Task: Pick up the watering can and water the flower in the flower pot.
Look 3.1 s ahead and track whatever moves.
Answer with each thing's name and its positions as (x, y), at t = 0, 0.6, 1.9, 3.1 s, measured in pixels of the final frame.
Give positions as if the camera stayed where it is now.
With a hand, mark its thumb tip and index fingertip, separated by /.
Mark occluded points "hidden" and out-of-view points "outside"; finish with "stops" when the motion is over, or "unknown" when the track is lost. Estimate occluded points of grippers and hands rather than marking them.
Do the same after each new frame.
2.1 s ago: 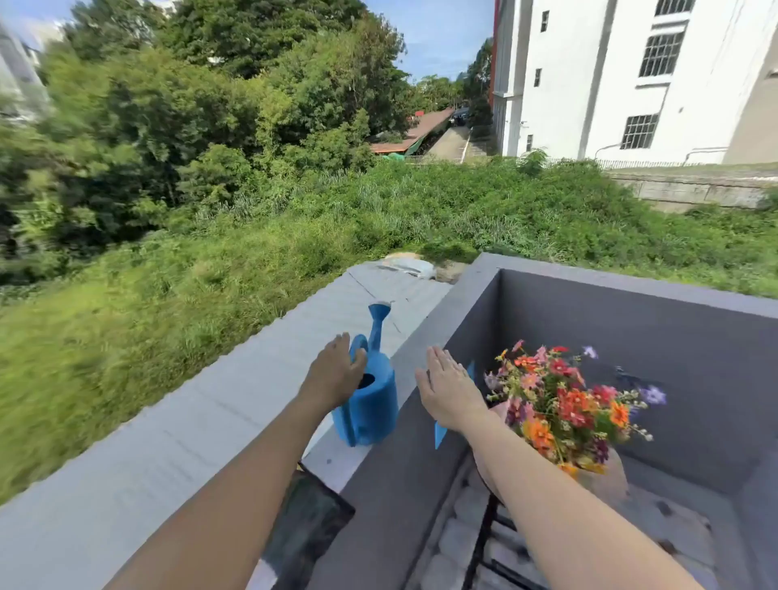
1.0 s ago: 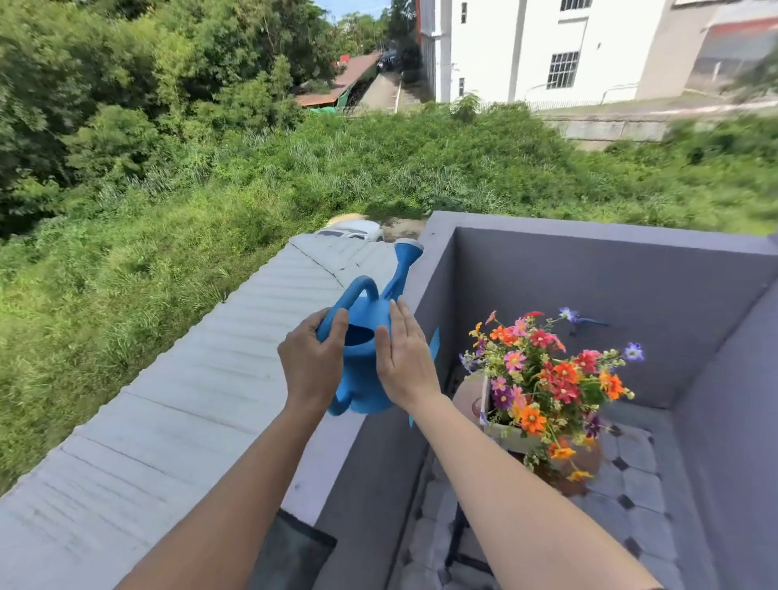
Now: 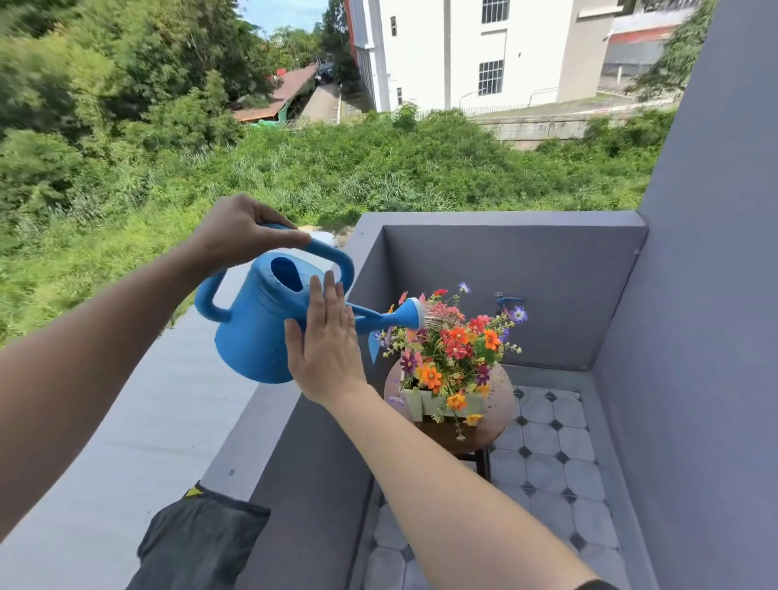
blue watering can: (270, 316) (247, 312) (270, 314) (303, 254)
left hand: (312, 236)/(301, 236) (319, 240)/(310, 238) (367, 236)/(348, 237) (391, 183)/(371, 189)
right hand: (289, 317)/(315, 274) (263, 326)/(292, 275) (299, 339)/(319, 278) (324, 280)/(344, 224)

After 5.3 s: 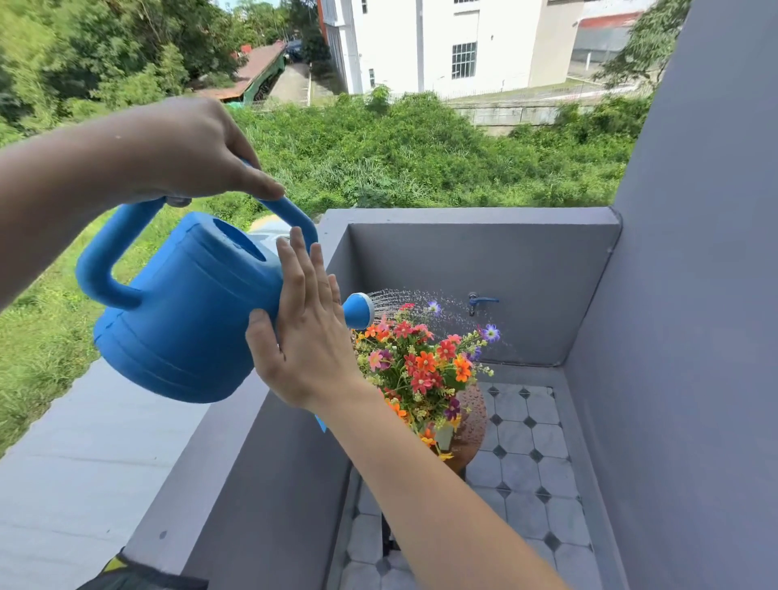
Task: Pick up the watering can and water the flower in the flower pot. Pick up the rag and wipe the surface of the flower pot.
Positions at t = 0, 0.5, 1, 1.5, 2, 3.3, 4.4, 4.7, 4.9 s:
blue watering can: (194, 307) (211, 304) (173, 342) (166, 398) (205, 394) (198, 427) (185, 443) stops
dark rag with yellow patch: (140, 577) (140, 577) (140, 577) (140, 577) (140, 577) (140, 577) outside outside (239, 569)
right hand: (260, 312)/(286, 239) (268, 302)/(298, 231) (238, 343)/(272, 266) (184, 382)/(211, 306) (197, 359)/(236, 310) (215, 390)/(237, 368) (137, 582)/(168, 568) (197, 555)/(220, 539) (269, 529)/(291, 502)

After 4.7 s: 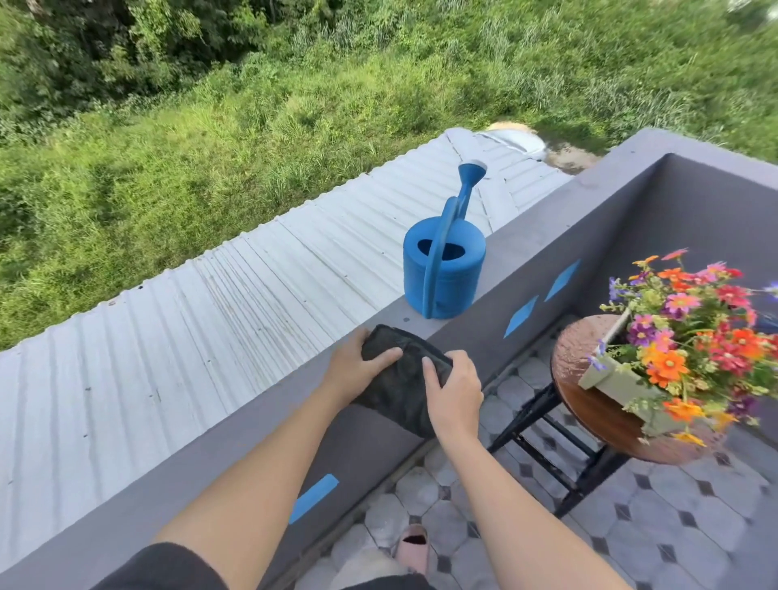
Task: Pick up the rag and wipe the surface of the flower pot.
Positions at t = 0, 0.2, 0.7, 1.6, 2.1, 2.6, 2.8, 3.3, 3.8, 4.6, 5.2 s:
dark rag with yellow patch: (399, 380) (454, 388) (548, 372) (559, 374) (597, 347) (614, 337) (614, 321) (629, 329) (645, 340) (689, 358) (649, 374)
pale square flower pot with colorful flowers: (663, 365) (663, 365) (663, 365) (627, 365) (668, 348) (683, 343) (679, 341) (682, 339) (686, 335) stops
left hand: (405, 350)/(392, 349) (459, 363)/(442, 361) (545, 345)/(531, 340) (583, 349)/(574, 345) (618, 343)/(616, 336) (626, 330)/(614, 326) (642, 341)/(623, 337) (639, 350)/(631, 330) (668, 361)/(662, 344) (697, 382)/(713, 375) (638, 386)/(656, 385)
right hand: (436, 357)/(448, 359) (486, 379)/(505, 374) (667, 469)/(665, 472) (634, 416)/(672, 412) (680, 384)/(705, 392) (766, 357)/(697, 376) (763, 353)/(705, 378) (754, 348)/(704, 377) (757, 341)/(699, 370) (742, 337)/(688, 365) (753, 341)/(689, 374)

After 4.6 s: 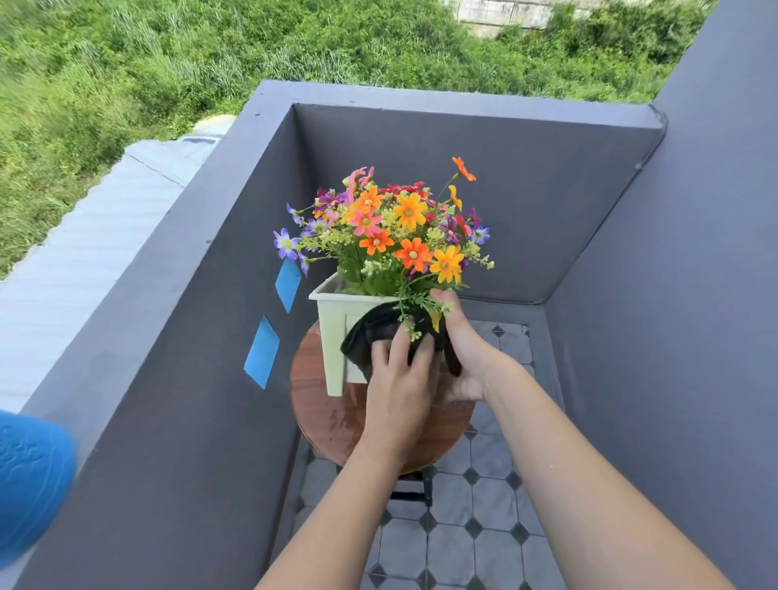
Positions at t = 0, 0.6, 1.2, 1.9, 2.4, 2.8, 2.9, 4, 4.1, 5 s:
dark rag with yellow patch: (395, 335) (377, 373) (332, 368) (324, 368) (353, 381) (400, 364) (414, 360) (387, 342) (354, 330) (332, 352)
pale square flower pot with colorful flowers: (383, 302) (384, 302) (385, 298) (388, 316) (406, 328) (426, 321) (423, 318) (418, 318) (412, 321) (412, 320)
left hand: (415, 357)/(425, 338) (375, 394)/(392, 376) (312, 368)/(326, 340) (324, 330)/(331, 306) (346, 345)/(360, 326) (399, 350)/(407, 320) (404, 354)/(400, 323) (364, 342)/(379, 315) (339, 336)/(346, 302) (340, 379)/(340, 357)
right hand: (421, 285)/(410, 326) (429, 285)/(415, 334) (432, 282)/(412, 331) (461, 271)/(418, 340) (428, 365)/(453, 376) (424, 317)/(420, 351) (432, 321)/(408, 345) (446, 345)/(435, 351) (445, 344)/(433, 351) (445, 350)/(429, 354)

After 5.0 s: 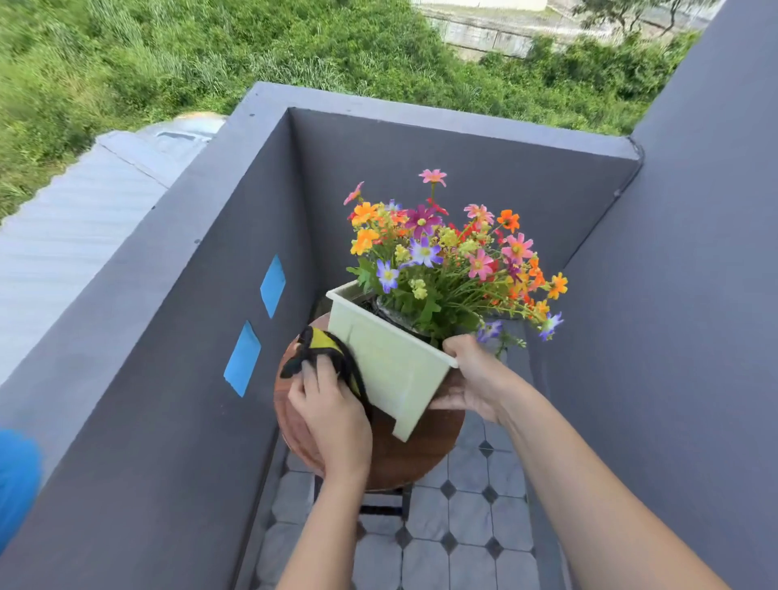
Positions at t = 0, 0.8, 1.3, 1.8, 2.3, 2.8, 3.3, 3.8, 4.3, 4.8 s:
dark rag with yellow patch: (326, 359) (394, 371) (388, 346) (329, 363) (336, 363) (348, 367) (351, 350) (345, 344) (331, 348) (328, 342)
pale square flower pot with colorful flowers: (411, 328) (409, 329) (403, 327) (410, 343) (412, 342) (419, 341) (422, 346) (426, 343) (418, 330) (426, 320)
left hand: (333, 387)/(333, 364) (396, 399)/(415, 390) (382, 376)/(399, 352) (342, 337)/(345, 307) (353, 343)/(339, 310) (366, 348)/(357, 322) (355, 338)/(348, 314) (357, 336)/(350, 311) (337, 348)/(335, 333) (309, 304)/(328, 302)
right hand: (443, 360)/(427, 363) (435, 358)/(430, 361) (437, 359)/(424, 362) (456, 362)/(452, 368) (449, 331)/(434, 364) (446, 333)/(477, 361) (467, 343)/(472, 343) (472, 342)/(472, 344) (473, 330)/(477, 332) (493, 324)/(508, 331)

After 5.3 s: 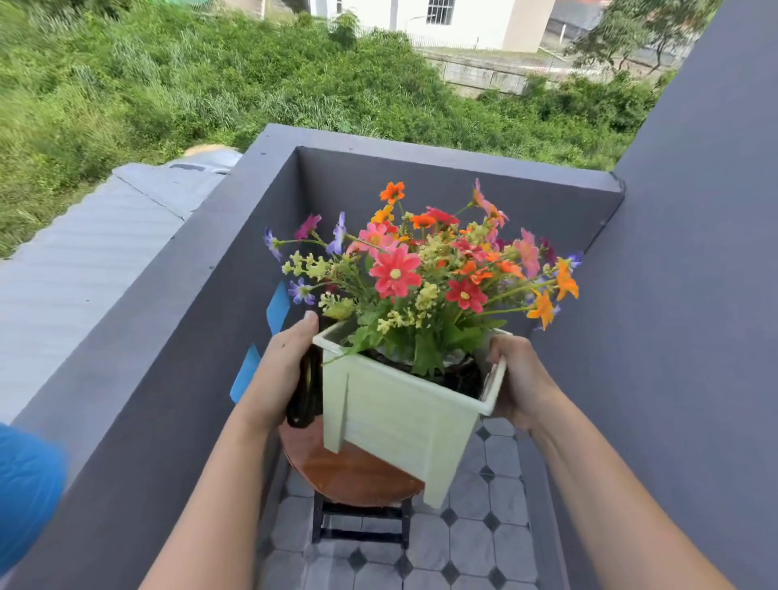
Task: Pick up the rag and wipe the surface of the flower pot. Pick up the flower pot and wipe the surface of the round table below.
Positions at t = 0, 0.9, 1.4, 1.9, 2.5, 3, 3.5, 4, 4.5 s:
dark rag with yellow patch: (306, 383) (374, 425) (380, 434) (402, 435) (424, 381) (382, 360) (338, 374) (315, 418) (355, 458)
pale square flower pot with colorful flowers: (413, 371) (480, 301) (505, 297) (518, 294) (535, 280) (521, 283) (511, 283) (497, 279) (503, 274)
left hand: (325, 317)/(341, 352) (375, 405)/(366, 375) (433, 474)/(418, 443) (435, 467)/(448, 441) (458, 385)/(450, 362) (418, 348)/(410, 323) (362, 350)/(342, 330) (336, 388)/(309, 370) (407, 458)/(350, 437)
right hand: (482, 358)/(487, 359) (530, 320)/(527, 321) (549, 312)/(552, 314) (560, 313)/(564, 314) (571, 299)/(579, 304) (558, 302)/(567, 307) (546, 300)/(555, 305) (532, 297)/(541, 302) (541, 295)/(551, 300)

